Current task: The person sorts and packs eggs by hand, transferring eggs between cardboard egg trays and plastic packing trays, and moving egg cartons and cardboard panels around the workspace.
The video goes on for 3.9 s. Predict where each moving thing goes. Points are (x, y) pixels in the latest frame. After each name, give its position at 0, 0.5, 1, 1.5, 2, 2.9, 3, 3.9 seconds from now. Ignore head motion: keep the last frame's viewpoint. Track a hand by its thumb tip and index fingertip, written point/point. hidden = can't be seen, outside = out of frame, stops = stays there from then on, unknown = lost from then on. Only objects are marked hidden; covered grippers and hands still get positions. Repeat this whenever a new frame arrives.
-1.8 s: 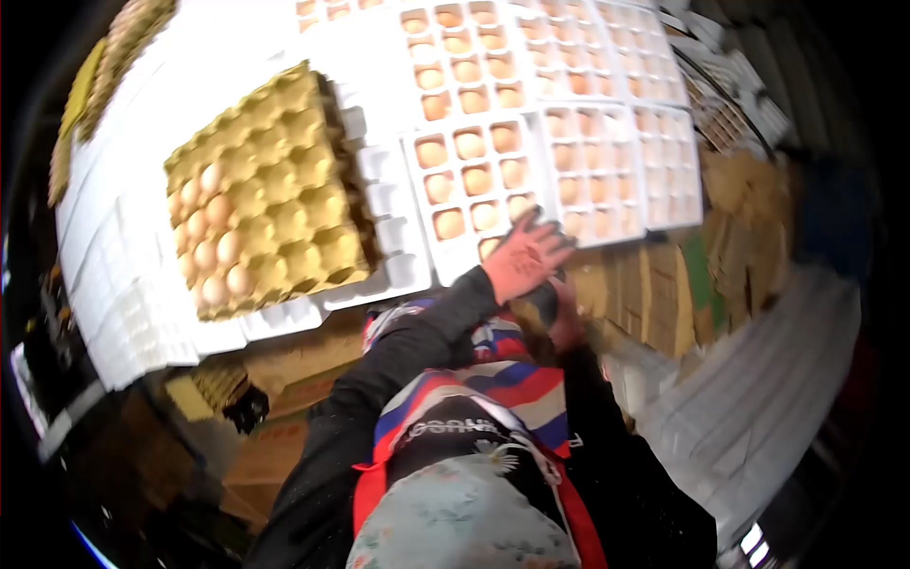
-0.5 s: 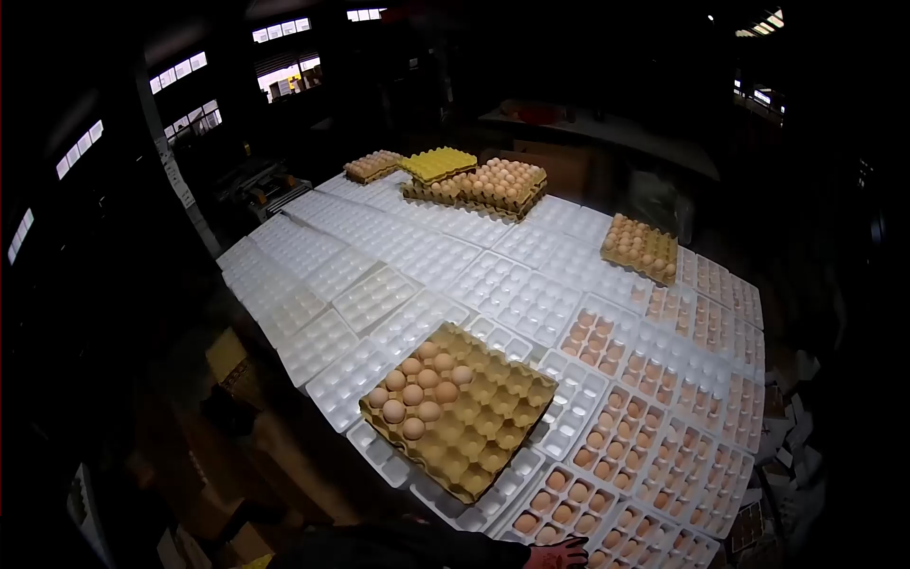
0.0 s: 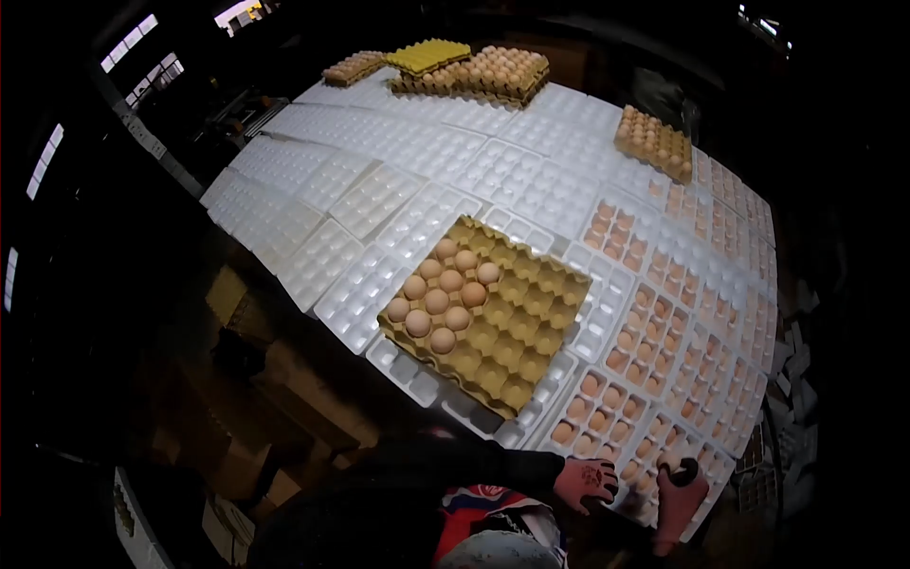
handful of brown eggs: hidden hidden (381, 245) (417, 245) (457, 264) (616, 269) hidden hidden
handful of brown eggs: hidden hidden (485, 262) (466, 247) (491, 266) hidden hidden hidden
left hand: (579, 512)/(608, 496) (459, 257)/(436, 243) (389, 223)/(394, 234) (413, 253)/(417, 245) (441, 276)/(463, 261) (603, 280)/(618, 279) (598, 287)/(618, 287) (383, 265)/(400, 257)
right hand: (661, 471)/(675, 465) (498, 261)/(507, 244) (493, 267)/(503, 253) (462, 250)/(473, 231) (504, 271)/(509, 272) (636, 286)/(652, 272) (625, 283)/(639, 264) (423, 309)/(440, 295)

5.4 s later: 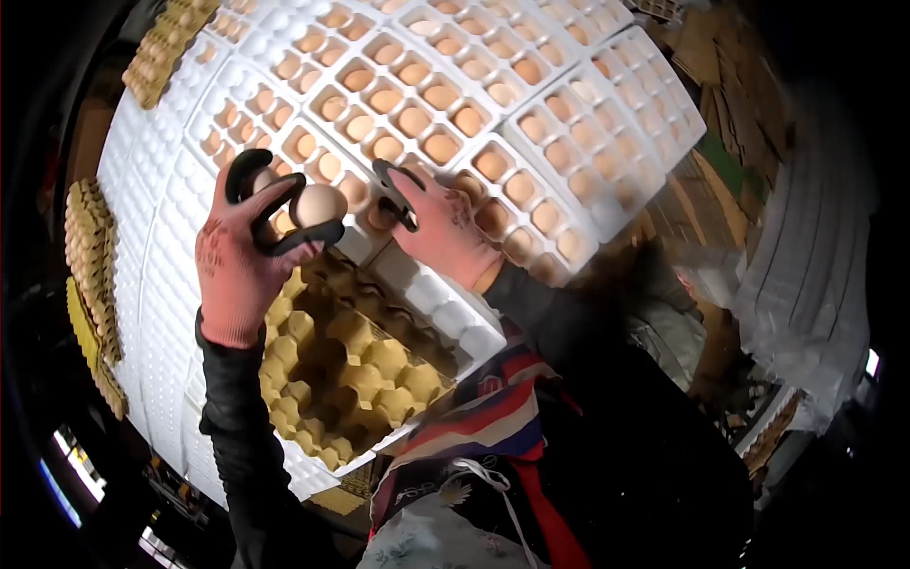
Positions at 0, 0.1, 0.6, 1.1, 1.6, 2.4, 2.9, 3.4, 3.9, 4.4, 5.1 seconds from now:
large brown cardboard sheet: hidden hidden hidden hidden hidden hidden (784, 107) (750, 124) (752, 114) (765, 81) hidden
handful of brown eggs: (301, 203) (361, 243) (521, 359) hidden hidden hidden hidden hidden hidden hidden hidden
left hand: (318, 245)/(299, 181) (380, 291)/(357, 223) (521, 372)/(534, 353) (506, 352)/(493, 328) (504, 282)/(496, 256) unknown
right hand: (397, 213)/(395, 177) (500, 219)/(517, 186) (606, 252)/(627, 229) (614, 293)/(618, 259) (683, 222)/(680, 191) unknown

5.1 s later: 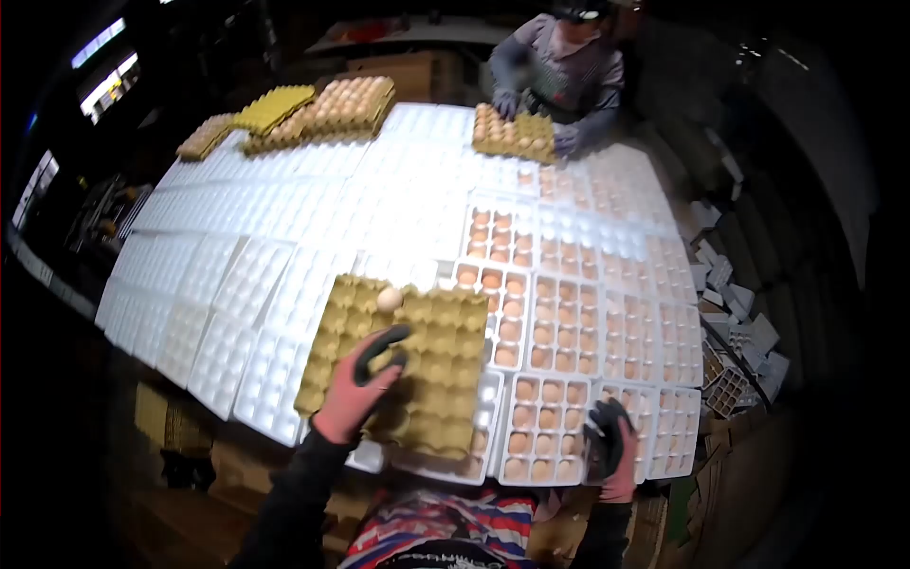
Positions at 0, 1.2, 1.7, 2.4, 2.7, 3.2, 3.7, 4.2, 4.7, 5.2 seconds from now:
yellow cardboard egg tray: (398, 367) (254, 306) (269, 312) (284, 318) (275, 315) (251, 291) (197, 266) stops
yellow cardboard egg tray: hidden hidden hidden hidden hidden hidden (258, 311) (274, 321) stops
handful of brown eggs: hidden hidden hidden hidden hidden hidden hidden (304, 286) (261, 281) (226, 276)
handful of brown eggs: hidden hidden hidden hidden hidden hidden hidden (313, 263) (279, 262) (265, 258)
left hand: (406, 374)/(406, 336) (204, 285)/(221, 275) (226, 308)/(233, 288) (152, 333)/(140, 339) (162, 335)/(149, 338) (191, 299)/(193, 288) (160, 284)/(159, 286) (287, 272)/(300, 242) (231, 237)/(232, 247) (224, 269)/(224, 265)
right hand: (624, 422)/(618, 404) (291, 345)/(295, 323) (294, 316)/(297, 316) (306, 311)/(305, 316) (294, 302)/(306, 298) (264, 278)/(277, 274) (254, 300)/(267, 287) (301, 254)/(301, 238) (267, 256)/(271, 246) (252, 259)/(263, 250)

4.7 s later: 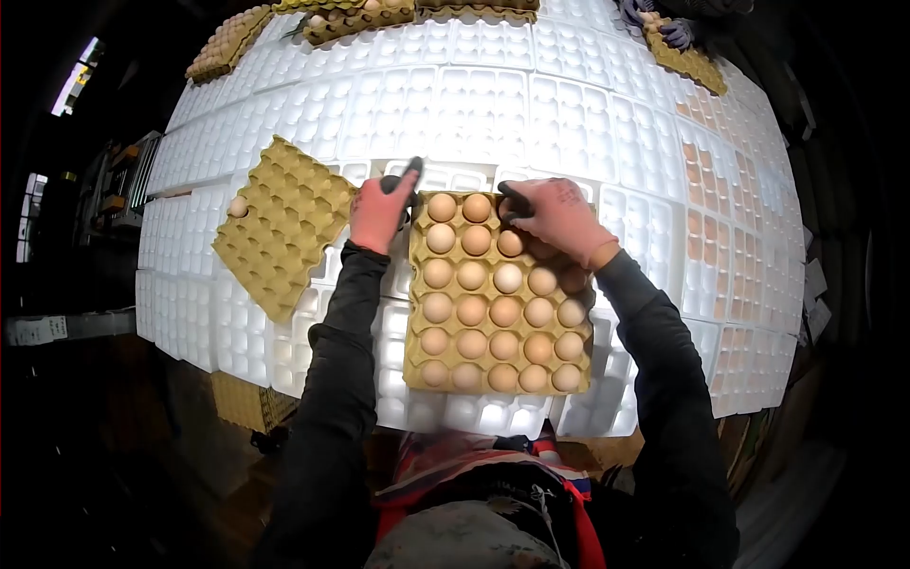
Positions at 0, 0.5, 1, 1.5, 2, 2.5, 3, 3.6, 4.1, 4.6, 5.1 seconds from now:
handful of brown eggs: (467, 239) (389, 239) (624, 190) (662, 156) (644, 167) stops
handful of brown eggs: (509, 211) (475, 204) (659, 182) (672, 178) stops
handful of brown eggs: hidden hidden hidden hidden hidden (553, 246) (376, 267) (412, 260) (483, 262) (704, 266) (702, 320)
handful of brown eggs: hidden hidden hidden hidden hidden hidden (515, 247) (498, 241) (574, 261) (731, 281) (720, 304)
left hand: (405, 177)/(401, 192) (408, 238)/(396, 226) (630, 215)/(637, 182) (672, 151)/(679, 139) (656, 167)/(656, 142) (543, 242)/(561, 194) (372, 233)/(379, 240) (415, 267)/(417, 236) (476, 282)/(487, 250) (698, 288)/(703, 271) (710, 304)/(709, 285)
right hand: (519, 214)/(515, 194) (481, 218)/(491, 198) (672, 188)/(676, 183) (701, 155)/(709, 141) (713, 185)/(713, 167) (577, 261)/(575, 227) (535, 257)/(533, 217) (505, 256)/(490, 214) (606, 271)/(590, 262) (721, 294)/(730, 279) (725, 337)/(738, 324)

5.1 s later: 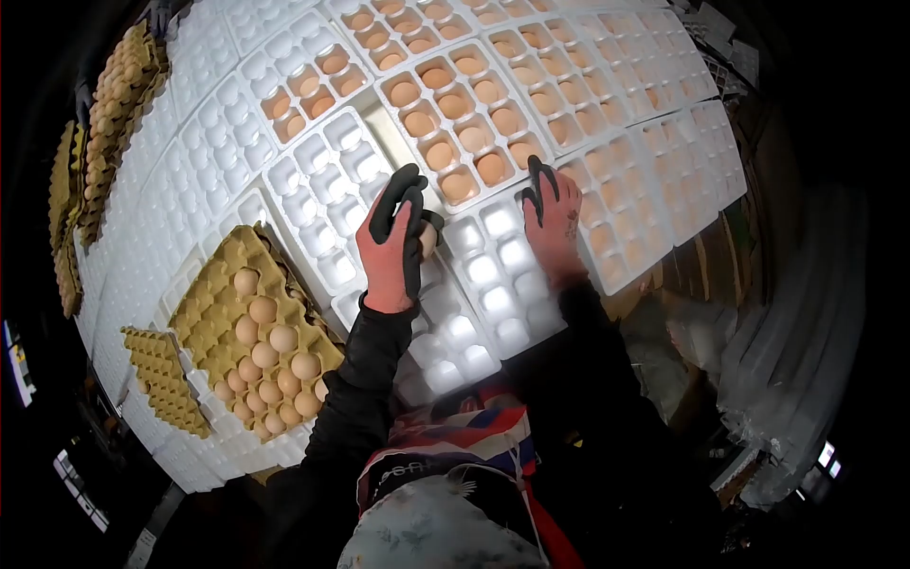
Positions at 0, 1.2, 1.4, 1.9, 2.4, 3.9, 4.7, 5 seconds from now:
handful of brown eggs: (427, 238) (197, 393) (207, 382) (231, 356) (463, 327) hidden hidden hidden
handful of brown eggs: hidden (258, 368) (266, 359) (306, 380) (480, 246) hidden hidden hidden
left hand: (419, 211)/(415, 178) (178, 379)/(195, 374) (270, 373)/(250, 364) (281, 398)/(272, 375) (472, 360)/(462, 320) (194, 476)/(180, 478) (146, 427)/(145, 429) (144, 414)/(148, 420)
right hand: (539, 200)/(553, 166) (253, 365)/(249, 342) (283, 369)/(245, 330) (296, 389)/(324, 373) (488, 268)/(494, 224) (291, 395)/(259, 374) (348, 457)/(352, 447) (291, 452)/(285, 434)

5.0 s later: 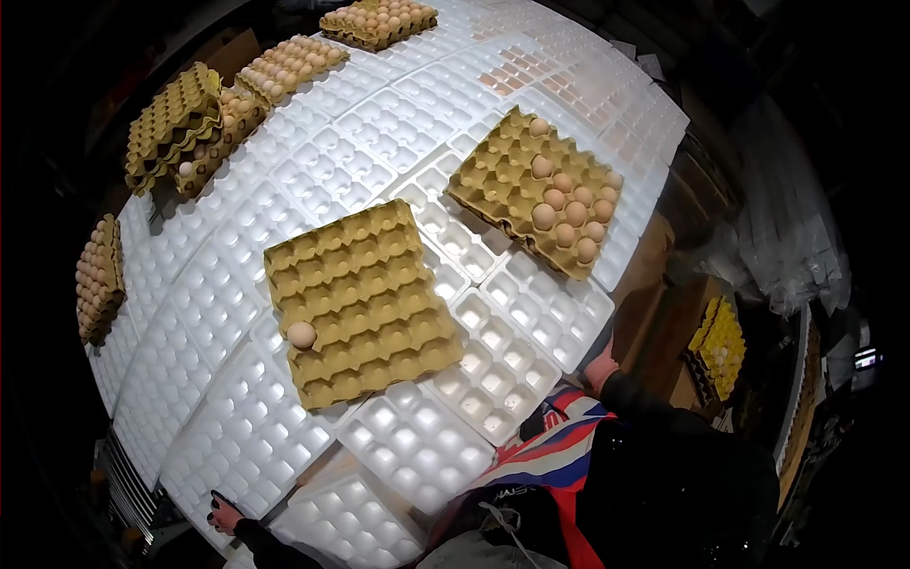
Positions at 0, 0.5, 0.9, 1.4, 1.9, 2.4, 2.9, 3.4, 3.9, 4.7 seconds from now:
white foam packing tray: hidden (286, 559) (279, 564) (340, 528) stops
handful of brown eggs: hidden hidden hidden (563, 202) (586, 206) (591, 194) (494, 82) (468, 107) (495, 96) (556, 75)
handful of brown eggs: hidden hidden hidden (594, 160) (597, 179) (610, 163) (521, 61) (499, 74) (522, 72) (568, 70)
left hand: (213, 490)/(218, 504) outside (267, 552)/(257, 567) (566, 222)/(542, 185) (579, 231)/(555, 207) (590, 220)/(575, 201) (502, 105)/(490, 86) (467, 86)/(460, 67) (604, 227)/(584, 209) (614, 221)/(593, 206)
right hand: (590, 310)/(574, 296) (575, 287)/(561, 279) (592, 323)/(590, 306) (574, 176)/(576, 162) (572, 194)/(550, 187) (603, 185)/(597, 183) (513, 70)/(506, 85) (483, 70)/(475, 60) (628, 189)/(612, 176) (639, 148)/(622, 136)

